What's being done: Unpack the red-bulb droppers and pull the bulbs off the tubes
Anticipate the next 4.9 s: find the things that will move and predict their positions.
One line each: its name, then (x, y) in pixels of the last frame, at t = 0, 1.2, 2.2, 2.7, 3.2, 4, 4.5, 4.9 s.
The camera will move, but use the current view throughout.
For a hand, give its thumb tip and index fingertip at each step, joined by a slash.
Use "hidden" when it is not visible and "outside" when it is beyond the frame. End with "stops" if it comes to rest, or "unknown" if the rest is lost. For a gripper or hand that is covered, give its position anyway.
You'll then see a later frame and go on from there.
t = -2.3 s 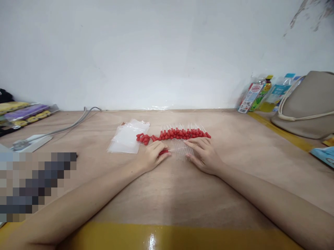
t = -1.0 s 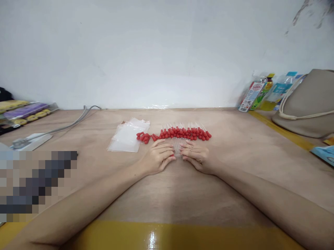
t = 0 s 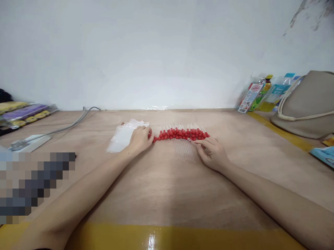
red rubber dropper bulb: hidden hidden (157, 131) (165, 147) (170, 152) (175, 157) (174, 161) (155, 144)
clear dropper tube: hidden hidden (158, 126) (178, 139) (183, 152) (179, 157) (180, 161) (185, 156)
left hand: (153, 134)/(151, 133) (161, 132)/(156, 136) (155, 132)/(154, 137) (161, 151)/(160, 152) (165, 156)/(162, 157) (176, 159)/(176, 157) (176, 159)/(174, 160) (168, 157)/(168, 159)
right hand: (199, 146)/(194, 143) (190, 155)/(191, 150) (194, 162)/(188, 146) (194, 155)/(190, 140) (185, 157)/(182, 148) (182, 159)/(178, 158) (185, 161)/(179, 160) (192, 158)/(185, 155)

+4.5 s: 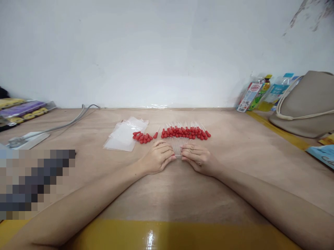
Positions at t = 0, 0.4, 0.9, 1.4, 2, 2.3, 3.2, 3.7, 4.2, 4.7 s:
red rubber dropper bulb: (174, 159) (154, 142) (136, 125) hidden hidden hidden hidden hidden hidden hidden
clear dropper tube: (180, 158) (185, 154) (191, 140) (186, 144) hidden hidden hidden hidden hidden hidden
red rubber dropper bulb: (156, 135) (156, 135) (156, 135) (156, 135) (154, 127) (154, 124) (167, 148) (170, 152) (172, 154) (157, 141)
clear dropper tube: (159, 128) (159, 128) (159, 128) (159, 128) (159, 127) (157, 115) (180, 146) (179, 152) (178, 154) (180, 155)
left hand: (175, 157)/(174, 158) (168, 155)/(168, 156) (138, 128)/(139, 124) (150, 131)/(147, 132) (156, 130)/(152, 135) (151, 127)/(149, 130) (165, 151)/(165, 152) (173, 155)/(174, 149) (175, 156)/(175, 155) (173, 156)/(173, 157)
right hand: (185, 159)/(178, 158) (192, 156)/(185, 153) (193, 144)/(189, 141) (187, 147)/(185, 145) (188, 147)/(182, 144) (186, 148)/(183, 146) (188, 148)/(186, 134) (184, 152)/(182, 152) (184, 155)/(182, 157) (186, 156)/(182, 156)

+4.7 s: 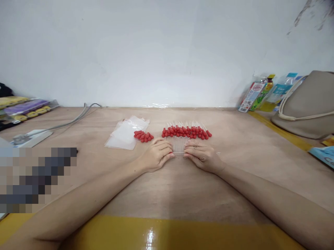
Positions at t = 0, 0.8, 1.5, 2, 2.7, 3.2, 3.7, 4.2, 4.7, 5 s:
red rubber dropper bulb: (157, 140) (137, 123) hidden hidden hidden hidden hidden hidden hidden hidden
clear dropper tube: (181, 153) (193, 139) (193, 149) (200, 162) hidden hidden hidden hidden hidden hidden
red rubber dropper bulb: hidden hidden hidden hidden hidden (170, 130) (165, 142) (174, 147) (173, 148) (174, 151)
clear dropper tube: hidden hidden hidden hidden hidden hidden (177, 133) (183, 147) (178, 148) (180, 152)
left hand: (173, 155)/(174, 156) (139, 125)/(139, 119) (143, 124)/(140, 126) (168, 152)/(168, 150) (173, 132)/(172, 129) (172, 129)/(172, 129) (159, 147)/(164, 143) (165, 150)/(173, 147) (176, 148)/(176, 147) (175, 151)/(175, 151)
right hand: (187, 155)/(183, 155) (196, 142)/(193, 141) (191, 147)/(189, 144) (198, 148)/(206, 154) (194, 143)/(192, 146) (192, 138)/(191, 143) (198, 133)/(197, 137) (185, 149)/(182, 144) (183, 151)/(183, 152) (184, 154)/(185, 154)

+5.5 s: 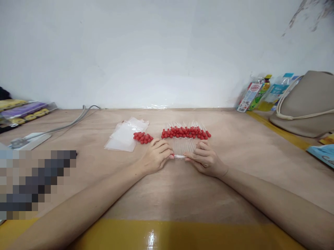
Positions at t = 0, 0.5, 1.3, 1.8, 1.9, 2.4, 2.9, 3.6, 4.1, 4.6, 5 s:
red rubber dropper bulb: (172, 156) (143, 128) (137, 130) stops
clear dropper tube: (181, 157) (181, 140) (168, 149) hidden hidden hidden hidden hidden hidden hidden hidden
red rubber dropper bulb: hidden hidden hidden (165, 125) (169, 129) (169, 153) (172, 154) (174, 158) (166, 148) (131, 128) hidden
clear dropper tube: hidden hidden hidden (168, 116) (174, 118) (183, 155) (179, 154) (178, 158) (189, 145) (174, 139) (166, 147)
left hand: (171, 154)/(170, 155) (142, 129)/(145, 127) (163, 127)/(158, 130) (167, 126)/(166, 128) (167, 132)/(166, 134) (167, 155)/(165, 155) (175, 159)/(176, 151) (174, 159)/(176, 159) (164, 150)/(168, 146) (138, 130)/(135, 126) (148, 132)/(147, 132)
right hand: (190, 158)/(186, 156) (184, 143)/(180, 142) (169, 145)/(173, 148) (180, 141)/(180, 138) (187, 141)/(188, 136) (192, 151)/(188, 144) (182, 155)/(182, 156) (182, 160)/(180, 159) (195, 147)/(191, 145) (177, 140)/(175, 141) (170, 147)/(170, 147)

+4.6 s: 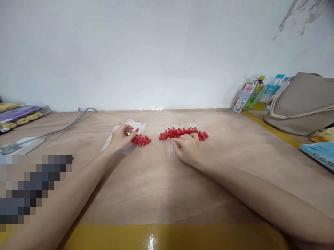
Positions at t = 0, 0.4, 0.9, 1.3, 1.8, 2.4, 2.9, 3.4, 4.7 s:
clear dropper tube: (172, 141) (164, 148) (155, 154) (155, 154) hidden hidden hidden hidden hidden
red rubber dropper bulb: hidden hidden hidden hidden (157, 151) (165, 154) (168, 159) (167, 161) hidden
clear dropper tube: hidden hidden hidden hidden (167, 140) (176, 154) (173, 159) (175, 162) (169, 143)
left hand: (136, 132)/(132, 129) (146, 134)/(144, 134) (162, 134)/(158, 137) (160, 129)/(157, 133) (154, 156)/(153, 158) (165, 158)/(166, 152) (168, 161)/(169, 157) (167, 163)/(167, 162) (148, 142)/(149, 145)
right hand: (175, 142)/(173, 143) (168, 148)/(168, 149) (165, 145)/(170, 148) (187, 149)/(186, 147) (189, 150)/(192, 133) (179, 155)/(177, 153) (177, 160)/(176, 159) (180, 162)/(177, 161) (173, 147)/(168, 145)

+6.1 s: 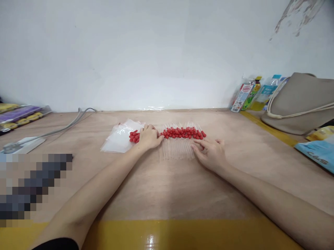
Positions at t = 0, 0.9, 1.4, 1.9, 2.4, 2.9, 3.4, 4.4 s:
red rubber dropper bulb: (161, 135) (164, 153) (169, 160) (167, 164) (150, 149) hidden hidden (146, 148)
clear dropper tube: hidden (176, 155) (173, 160) (173, 164) (190, 147) (157, 149) (152, 148) (158, 152)
left hand: (164, 136)/(159, 138) (159, 157)/(161, 154) (169, 161)/(171, 159) (168, 164)/(168, 163) (151, 150)/(153, 149) (144, 147)/(146, 147) (145, 149)/(150, 145) (167, 134)/(162, 134)
right hand: (194, 145)/(194, 143) (179, 158)/(176, 152) (175, 162)/(176, 164) (179, 166)/(177, 163) (195, 152)/(192, 148) (160, 147)/(159, 147) (150, 154)/(153, 153) (192, 148)/(190, 145)

